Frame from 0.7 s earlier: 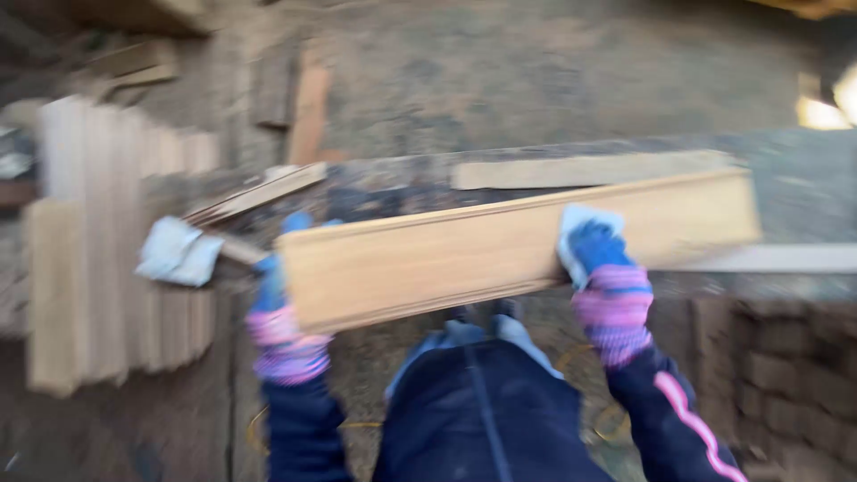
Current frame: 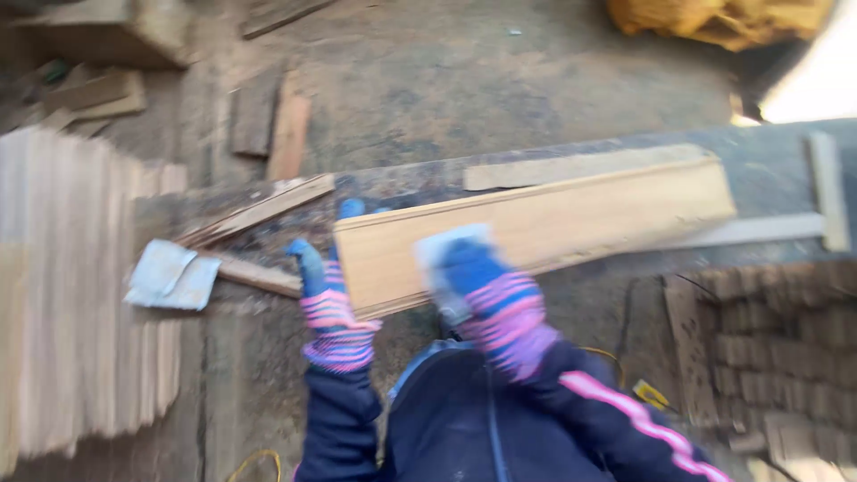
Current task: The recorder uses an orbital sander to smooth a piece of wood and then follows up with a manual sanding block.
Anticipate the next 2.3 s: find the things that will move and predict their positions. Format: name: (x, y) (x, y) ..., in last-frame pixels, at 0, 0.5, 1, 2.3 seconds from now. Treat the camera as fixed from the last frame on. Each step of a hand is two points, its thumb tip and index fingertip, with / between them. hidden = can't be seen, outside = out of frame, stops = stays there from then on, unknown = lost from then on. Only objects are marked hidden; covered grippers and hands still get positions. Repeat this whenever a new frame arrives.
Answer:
wide grooved wooden board: (536, 233) (516, 230) stops
light blue sanding pad: (450, 257) (589, 206) (511, 211) (602, 198)
left hand: (293, 251)/(354, 216) (317, 240)/(348, 219) (271, 271)/(345, 227) (369, 251)/(360, 229)
right hand: (459, 288)/(445, 266) (575, 233)/(572, 207) (514, 251)/(498, 217) (580, 216)/(575, 214)

